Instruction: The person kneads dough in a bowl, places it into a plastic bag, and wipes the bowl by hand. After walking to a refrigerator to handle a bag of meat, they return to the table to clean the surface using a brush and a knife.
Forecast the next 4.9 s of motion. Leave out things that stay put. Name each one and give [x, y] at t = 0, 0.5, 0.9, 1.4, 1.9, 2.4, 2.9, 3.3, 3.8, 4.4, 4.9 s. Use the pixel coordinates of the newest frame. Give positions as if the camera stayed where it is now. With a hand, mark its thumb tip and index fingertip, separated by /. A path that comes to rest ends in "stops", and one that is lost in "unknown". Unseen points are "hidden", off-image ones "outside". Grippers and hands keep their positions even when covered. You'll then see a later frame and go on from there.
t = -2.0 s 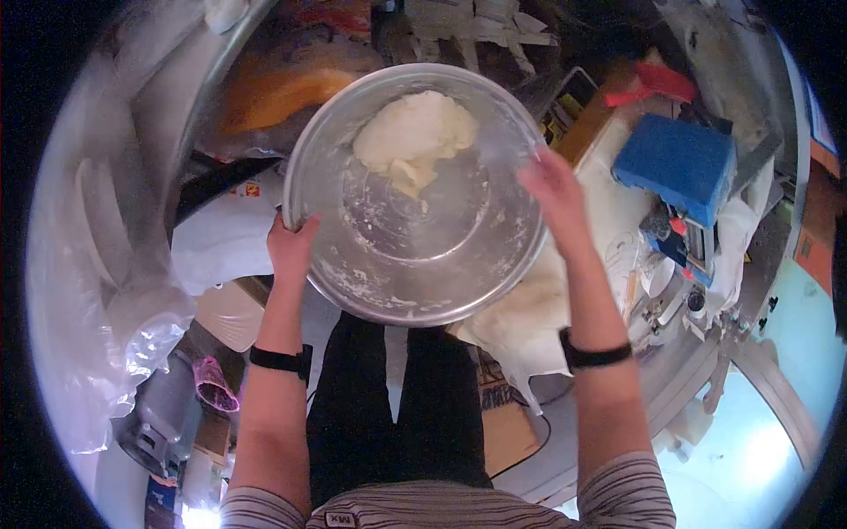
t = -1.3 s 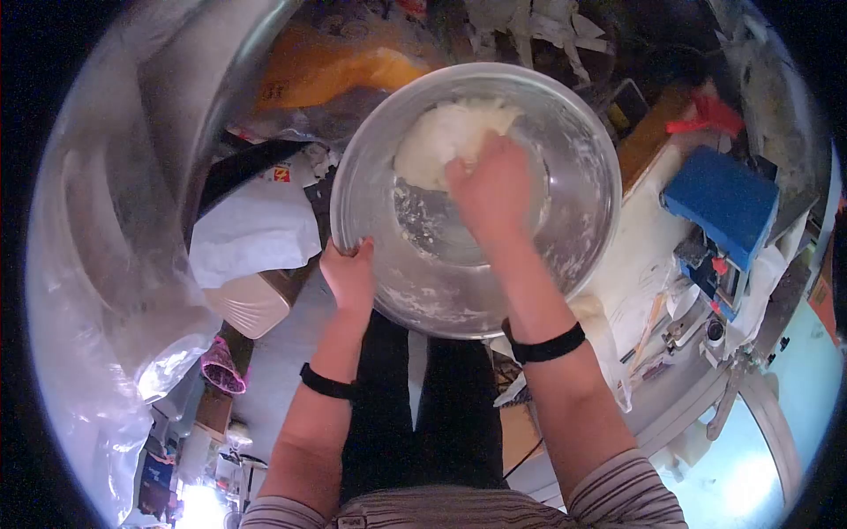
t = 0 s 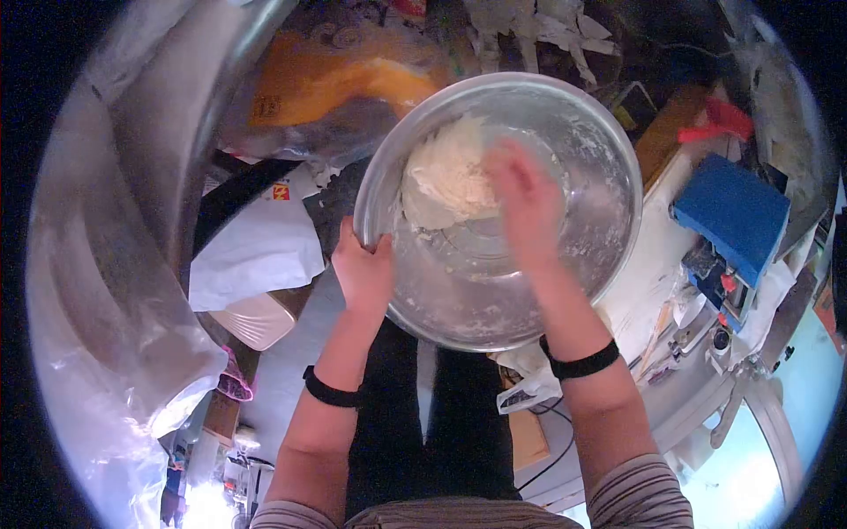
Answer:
lump of dough: [450, 175] [452, 173] [437, 196] [445, 210] [447, 215] [452, 242] [476, 244] [451, 283] [468, 258] [654, 445] [566, 420]
clear plastic bag: [527, 374] [527, 374] [527, 374] [527, 374] [527, 374] [527, 374] [527, 374] [527, 374] [527, 374] [527, 374] [600, 411]
left hand: [385, 236]/[361, 217] [384, 234]/[363, 213] [391, 240]/[368, 217] [381, 240]/[361, 220] [382, 241]/[362, 218] [379, 244]/[356, 226] [380, 244]/[361, 225] [377, 240]/[357, 225] [378, 235]/[351, 217] [534, 391]/[517, 362] [560, 438]/[558, 435]
right hand: [483, 169]/[489, 146] [475, 128]/[468, 124] [409, 216]/[425, 187] [524, 155]/[518, 141] [432, 153]/[439, 154] [464, 264]/[452, 247] [464, 172]/[477, 157] [451, 287]/[457, 254] [463, 276]/[489, 206] [665, 433]/[645, 410] [597, 413]/[580, 395]

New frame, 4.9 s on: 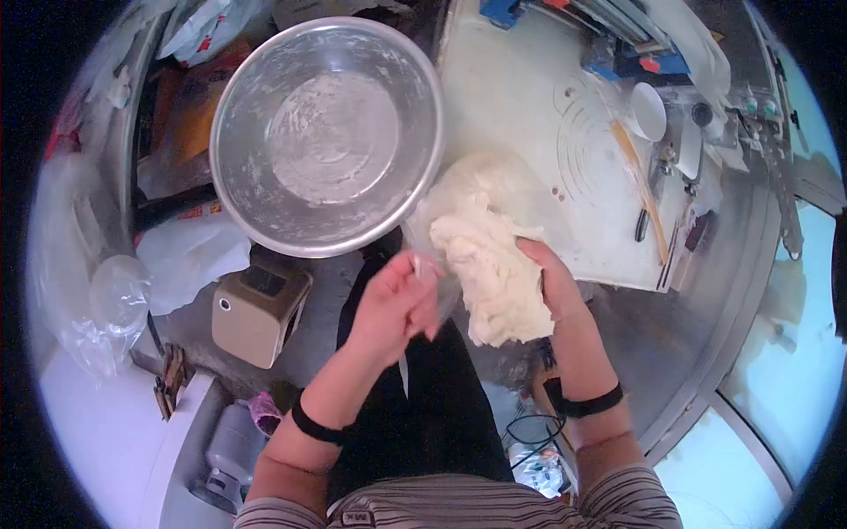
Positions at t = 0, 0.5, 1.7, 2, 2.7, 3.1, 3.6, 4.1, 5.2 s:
lump of dough: [492, 275] [500, 217] [502, 227] [536, 245] [540, 218] [534, 225] [527, 222] stops
clear plastic bag: [476, 212] [486, 217] [508, 220] [526, 232] [531, 204] [523, 196] [514, 194] [514, 195] [502, 197]
left hand: [428, 271]/[436, 274] [475, 303]/[447, 228] [455, 293]/[433, 221] [505, 331]/[486, 234] [502, 293]/[494, 217] [507, 278]/[508, 234] [504, 280]/[509, 257] [502, 277]/[507, 260] [464, 273]/[460, 247]
right hand: [523, 241]/[494, 235] [512, 242]/[529, 226] [654, 226]/[638, 189] [707, 252]/[691, 215] [691, 209]/[681, 197] [656, 207]/[646, 198] [555, 246]/[546, 250] [553, 245]/[559, 261] [541, 230]/[541, 237]

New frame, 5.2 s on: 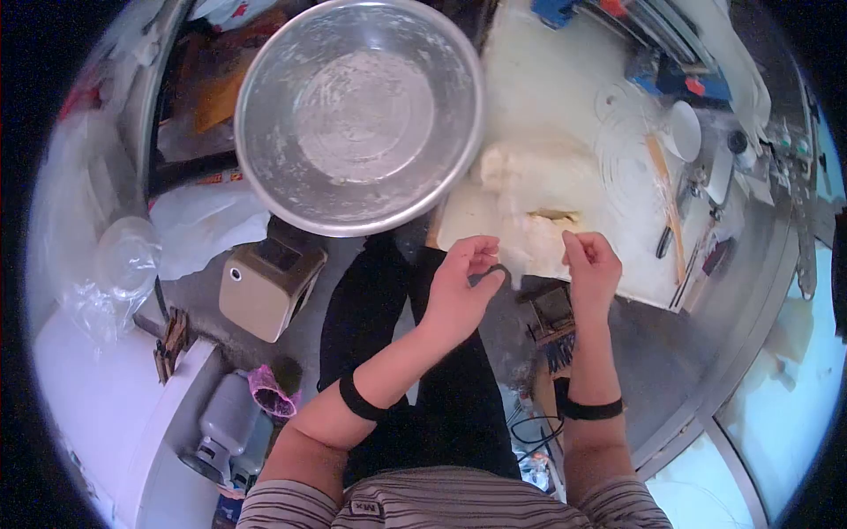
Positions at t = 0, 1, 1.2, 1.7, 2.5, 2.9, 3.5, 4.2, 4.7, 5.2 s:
large steel bowl: [360, 116] [360, 111] [353, 102] [353, 94] [363, 100] [365, 105] [368, 116] [362, 122] [366, 109] [368, 109]
clear plastic bag: [540, 198] [371, 103] stops
left hand: [492, 271]/[491, 244] [260, 142]/[249, 132] [259, 148]/[247, 140] [261, 145]/[248, 141] [270, 153]/[256, 149] [272, 162]/[259, 156] [271, 169]/[259, 162] [264, 164]/[257, 158] [268, 153]/[260, 146] [269, 156]/[261, 148]
right hand: [573, 236]/[571, 244] [339, 148]/[346, 106] [324, 123]/[334, 80] [313, 158]/[311, 118] [255, 136]/[274, 113] [317, 25]/[322, 30] [299, 34]/[305, 41] [301, 175]/[291, 144] [340, 103]/[343, 67] [362, 92]/[355, 55]

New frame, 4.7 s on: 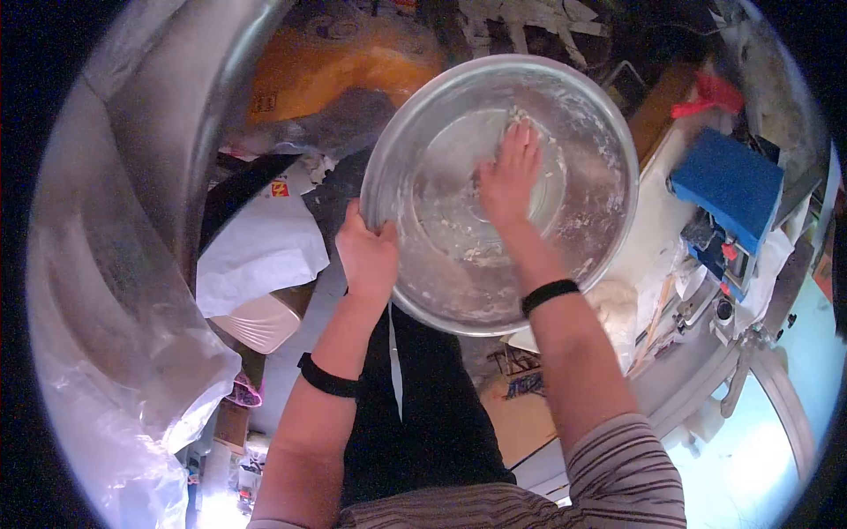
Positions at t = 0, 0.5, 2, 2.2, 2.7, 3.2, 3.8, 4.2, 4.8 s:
left hand: [390, 223]/[372, 201] [389, 226]/[371, 202] [388, 216]/[371, 191] [383, 211]/[367, 187] [391, 211]/[375, 183] [390, 227]/[369, 203] stops
right hand: [469, 169]/[495, 129] [501, 172]/[517, 127] [428, 166]/[466, 123] [496, 178]/[498, 130] [509, 154]/[537, 113] [559, 173]/[557, 176] [477, 180]/[480, 164] [432, 263]/[421, 238] [455, 250]/[454, 242]

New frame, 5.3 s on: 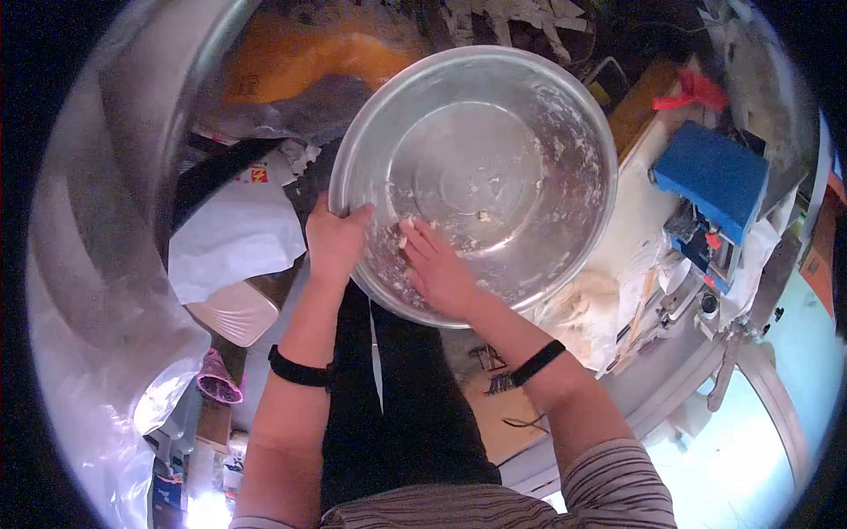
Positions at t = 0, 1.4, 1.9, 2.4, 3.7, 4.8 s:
large steel bowl: [472, 185] [534, 182] [529, 191] [512, 195] [521, 192] [496, 187]
left hand: [360, 209]/[343, 194] [391, 232]/[391, 183] [394, 247]/[394, 201] [368, 248]/[365, 204] [372, 242]/[372, 190] [353, 232]/[344, 187]
right hand: [421, 251]/[429, 227] [419, 201]/[466, 161] [397, 218]/[445, 174] [479, 232]/[503, 199] [365, 265]/[396, 227] [490, 201]/[521, 169]

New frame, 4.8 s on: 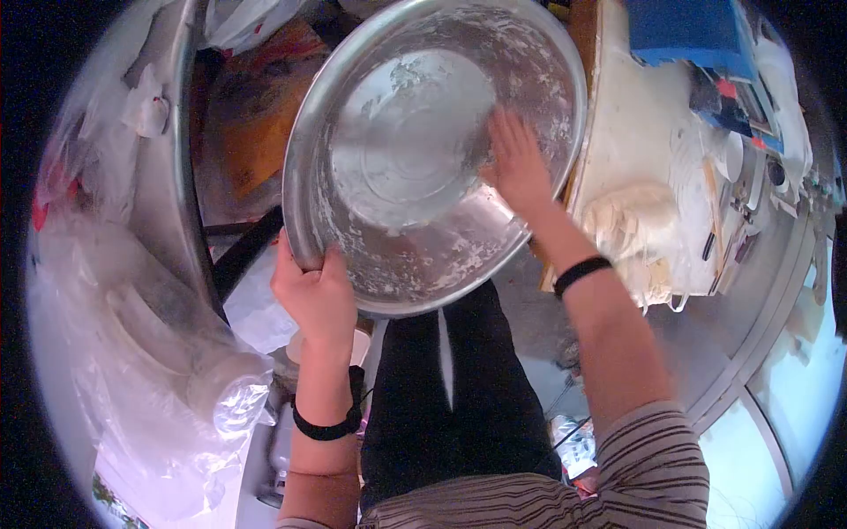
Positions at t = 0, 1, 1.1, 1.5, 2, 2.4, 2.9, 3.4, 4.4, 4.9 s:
large steel bowl: [433, 152] [433, 151] [433, 150] [431, 154] [427, 155] [413, 153] [417, 148] [433, 161] [453, 166] [447, 175]
left hand: [328, 245]/[305, 218] [327, 247]/[309, 223] [329, 246]/[311, 219] [331, 251]/[310, 221] [331, 248]/[312, 218] [327, 249]/[312, 220] [326, 249]/[310, 221] [330, 266]/[309, 220] [336, 268]/[313, 229] [333, 270]/[308, 238]
right hand: [483, 164]/[491, 120] [352, 264]/[358, 218] [333, 247]/[333, 196] [429, 224]/[431, 174] [370, 132]/[408, 83] [409, 146]/[409, 96] [431, 146]/[445, 92] [479, 184]/[496, 138] [398, 275]/[394, 249] [681, 300]/[684, 282]

